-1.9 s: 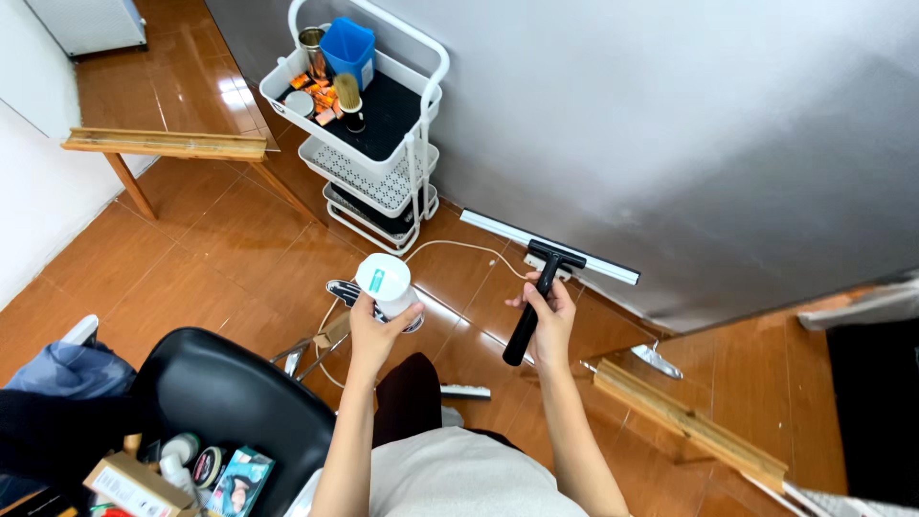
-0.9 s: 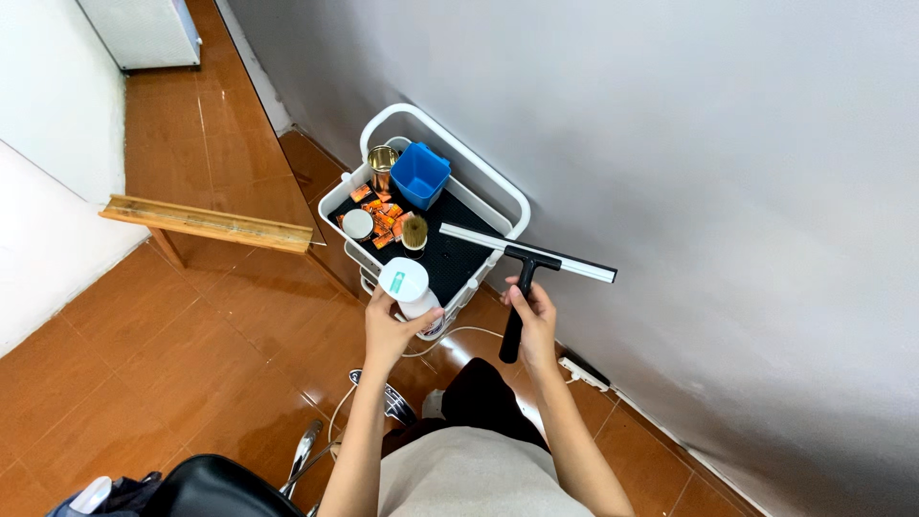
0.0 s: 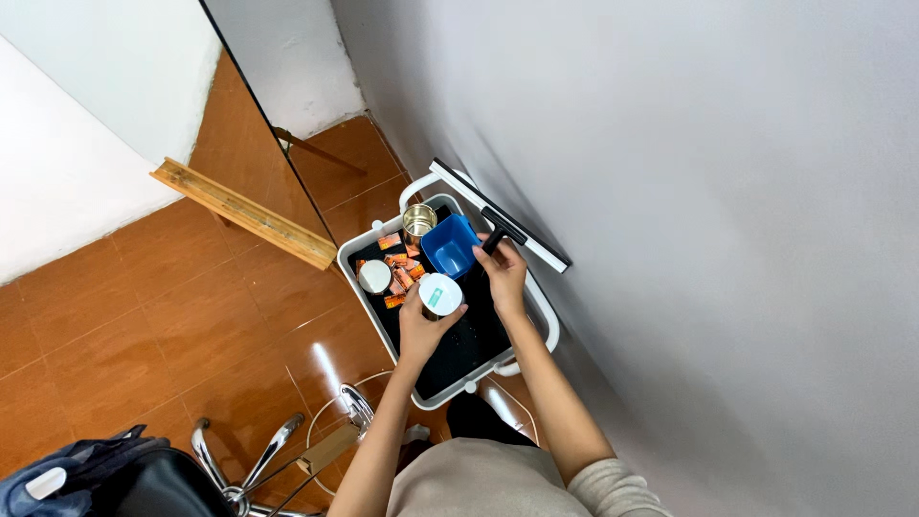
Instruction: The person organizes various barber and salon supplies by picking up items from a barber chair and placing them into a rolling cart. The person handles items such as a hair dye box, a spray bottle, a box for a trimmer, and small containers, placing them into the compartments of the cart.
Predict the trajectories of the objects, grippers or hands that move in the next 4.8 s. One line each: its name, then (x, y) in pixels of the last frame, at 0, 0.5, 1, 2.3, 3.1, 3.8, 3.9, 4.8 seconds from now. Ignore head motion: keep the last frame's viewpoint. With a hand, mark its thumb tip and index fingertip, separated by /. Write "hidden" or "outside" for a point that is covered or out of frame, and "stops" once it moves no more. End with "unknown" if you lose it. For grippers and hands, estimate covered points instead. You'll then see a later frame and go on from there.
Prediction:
black-handled squeegee: (500, 230) (466, 213) (471, 218) (495, 186) stops
white spray bottle: (439, 297) (437, 305) (435, 309) (447, 339) (448, 318) stops
small round jar with pale lid: (373, 276) (373, 276) (373, 276) (373, 276) (373, 276) (373, 276) (373, 276) (383, 216)
left hand: (464, 308)/(441, 285) (464, 304)/(444, 278) (459, 303)/(439, 280) (440, 367)/(432, 338) (300, 447)/(290, 423) (274, 332)/(271, 315) (293, 306)/(291, 290) (365, 209)/(377, 191)
right hand: (474, 251)/(478, 238) (447, 227)/(453, 214) (452, 225)/(456, 218) (437, 360)/(441, 327) (337, 439)/(353, 394) (340, 308)/(353, 277) (358, 276)/(367, 251) (385, 212)/(395, 207)

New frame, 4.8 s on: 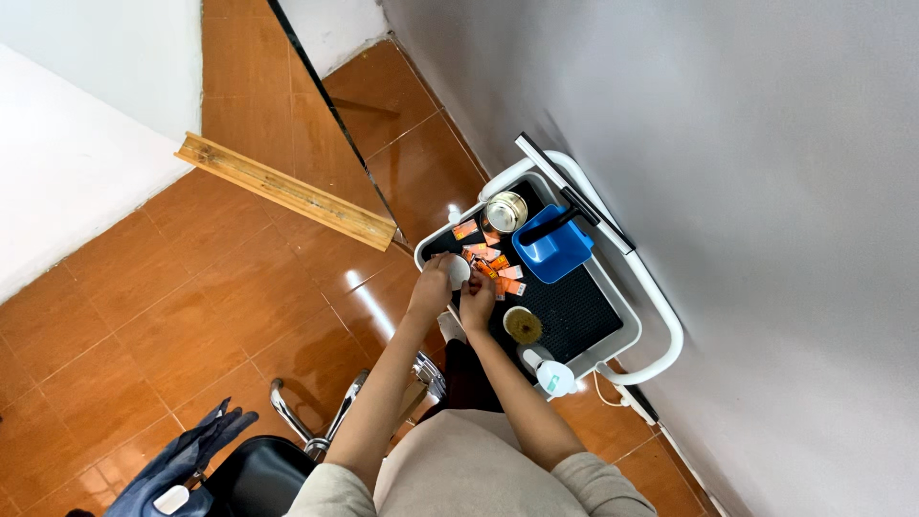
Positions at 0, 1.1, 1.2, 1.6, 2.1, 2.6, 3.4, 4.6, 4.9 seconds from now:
small round jar with pale lid: (457, 271) (459, 260) (455, 265) (487, 324) (495, 342) stops
bunch of orange blade packets: hidden hidden hidden hidden (458, 275) (461, 269) (463, 266) (503, 207) (499, 200)
left hand: (443, 278)/(451, 255) (448, 250)/(454, 233) (443, 255)/(450, 240) (444, 259)/(453, 254) (448, 264)/(455, 250) (449, 267)/(463, 242) (459, 260)/(461, 246) (495, 195)/(494, 181) (481, 202)/(483, 191)
right hand: (464, 276)/(473, 267) (467, 258)/(476, 259) (462, 261)/(472, 259) (472, 306)/(478, 295) (462, 311)/(476, 308) (452, 276)/(470, 268) (467, 275)/(479, 269) (511, 207)/(523, 196) (502, 219)/(506, 210)

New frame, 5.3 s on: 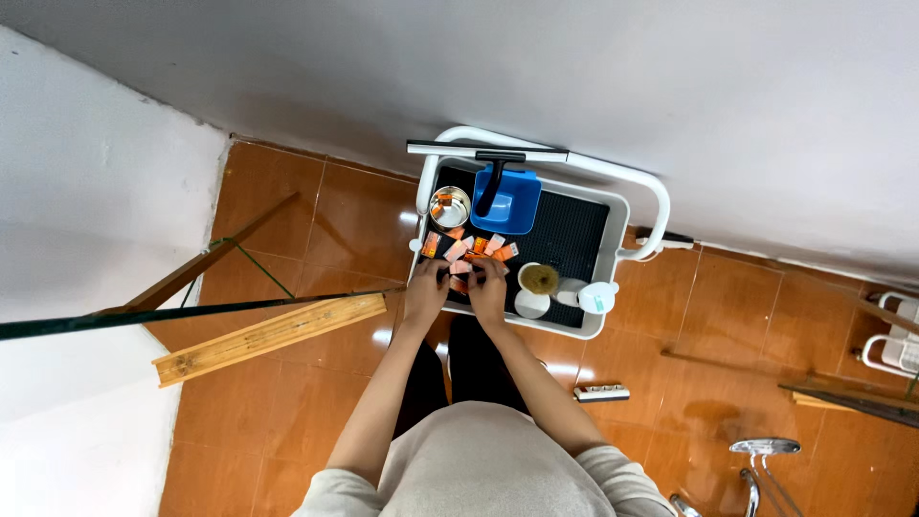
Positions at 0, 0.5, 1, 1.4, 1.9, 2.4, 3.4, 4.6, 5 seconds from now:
bunch of orange blade packets: (459, 270) (462, 278) (460, 281) (460, 275) (461, 236) (454, 213) (454, 213) (454, 213) hidden
bunch of orange blade packets: hidden hidden hidden hidden hidden (460, 290) (454, 293) (452, 265) (453, 216)
left hand: (447, 276)/(444, 265) (454, 284)/(457, 270) (456, 282)/(452, 270) (451, 274)/(450, 268) (453, 244)/(447, 230) (449, 229)/(443, 219) (435, 294)/(441, 281) (445, 272)/(443, 262) (444, 227)/(437, 211)
right hand: (472, 274)/(475, 260) (468, 286)/(477, 271) (467, 283)/(476, 272) (470, 276)/(476, 266) (468, 245)/(480, 218) (462, 226)/(469, 203) (454, 301)/(464, 286) (463, 270)/(467, 262) (464, 223)/(462, 215)

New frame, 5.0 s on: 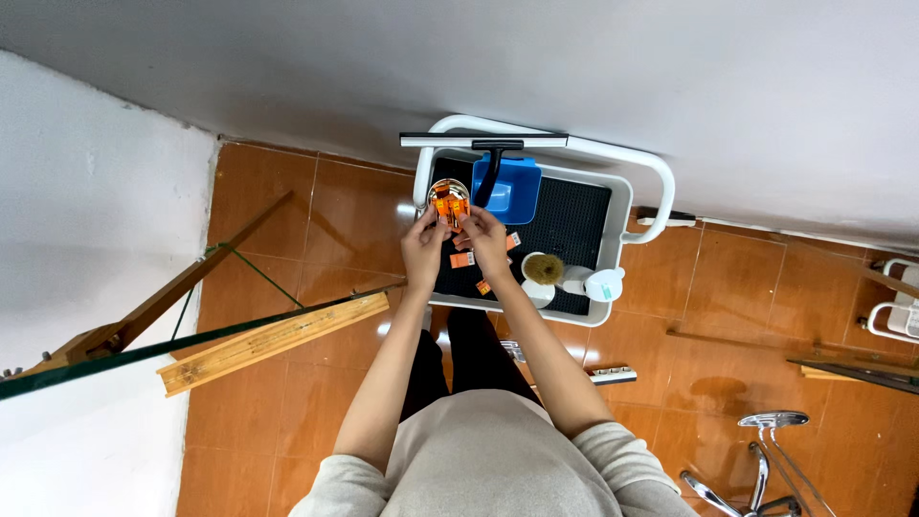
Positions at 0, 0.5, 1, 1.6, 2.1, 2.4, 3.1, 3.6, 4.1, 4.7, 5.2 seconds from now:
orange blade packet: (431, 240) (431, 240) (437, 234) (446, 250) (452, 257) (452, 258) (454, 270) (447, 243) (429, 205) (438, 212) (442, 197)
orange blade packet: (462, 260) (462, 260) (462, 260) (469, 276) (468, 276) (468, 272) (470, 268) (465, 242) (447, 195) hidden hidden
left hand: (443, 220)/(434, 204) (436, 247)/(434, 236) (441, 265)/(439, 237) (451, 276)/(452, 262) (454, 269)/(442, 244) (453, 271)/(446, 248) (457, 276)/(451, 259) (448, 251)/(438, 234) (426, 210)/(417, 198) (431, 208)/(429, 199) (430, 216)/(428, 200)
right hand: (463, 215)/(460, 207) (466, 249)/(464, 246) (463, 277)/(464, 257) (469, 282)/(476, 276) (466, 285)/(475, 278) (466, 281)/(477, 273) (470, 279)/(475, 268) (460, 251)/(470, 231) (450, 195)/(454, 188) (442, 201)/(441, 188) (449, 205)/(449, 197)

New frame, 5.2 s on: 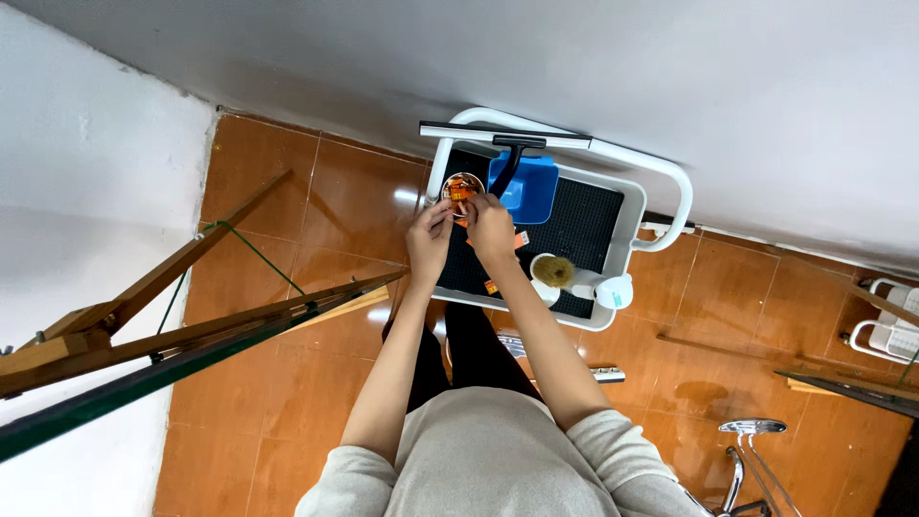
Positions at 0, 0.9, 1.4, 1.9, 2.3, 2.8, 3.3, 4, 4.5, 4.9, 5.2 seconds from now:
orange blade packet: (470, 231) (470, 231) (458, 246) (457, 255) (460, 253) (458, 246) (442, 220) (453, 205) stops
orange blade packet: hidden hidden (476, 238) (476, 251) (478, 262) (476, 248) (458, 202) hidden hidden hidden hidden
left hand: (451, 216)/(449, 199) (448, 262)/(452, 229) (451, 267)/(458, 236) (458, 269)/(456, 240) (461, 263)/(464, 250) (461, 256)/(455, 231) (443, 227)/(433, 207) (445, 226)/(445, 216) (466, 269)/(469, 261) (483, 272)/(478, 245) (486, 252)/(470, 234)
right hand: (471, 205)/(471, 198) (459, 240)/(476, 222) (455, 261)/(471, 251) (473, 261)/(484, 234) (478, 266)/(484, 259) (478, 253)/(481, 244) (466, 207)/(465, 193) (477, 207)/(473, 195) (493, 284)/(502, 277) (484, 305)/(516, 287) (494, 297)/(509, 284)

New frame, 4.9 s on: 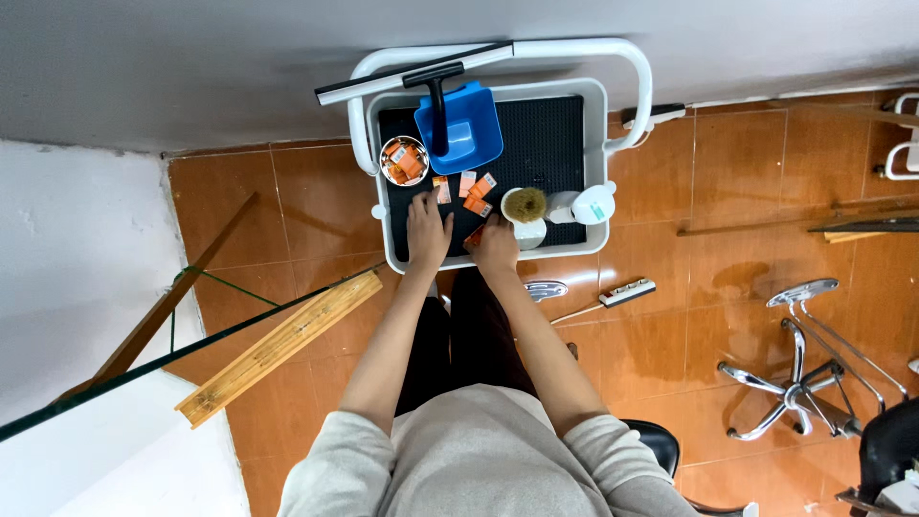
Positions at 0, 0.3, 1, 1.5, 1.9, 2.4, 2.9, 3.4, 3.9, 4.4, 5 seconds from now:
orange blade packet: (441, 190) (438, 186) (454, 199) (397, 185) (383, 169) (386, 150) (395, 156) stops
orange blade packet: (474, 237) (475, 231) (466, 223) (416, 168) (378, 140) hidden hidden hidden hidden hidden hidden
orange blade packet: (467, 182) (467, 182) (467, 182) (467, 182) (467, 182) (467, 182) (467, 182) (467, 182) (463, 183) (444, 203) (409, 194)
orange blade packet: (478, 207) (478, 207) hidden hidden hidden hidden (460, 193) (460, 216) (473, 226) (470, 214) (426, 187)
left hand: (450, 214)/(436, 188) (448, 193)/(424, 179) (451, 207)/(442, 206) (396, 203)/(390, 200) (377, 189)/(372, 183) (382, 167)/(371, 159) (424, 206)/(422, 202) (448, 205)/(444, 196) (470, 191)/(456, 184) (449, 206)/(446, 206) (410, 200)/(410, 191)
right hand: (465, 248)/(491, 220) (471, 237)/(482, 218) (466, 223)/(474, 208) (424, 175)/(423, 160) (390, 148)/(388, 138) (398, 150)/(393, 136) (453, 211)/(460, 187) (464, 223)/(468, 215) (480, 236)/(481, 224) (476, 220)/(478, 213) (430, 191)/(429, 182)

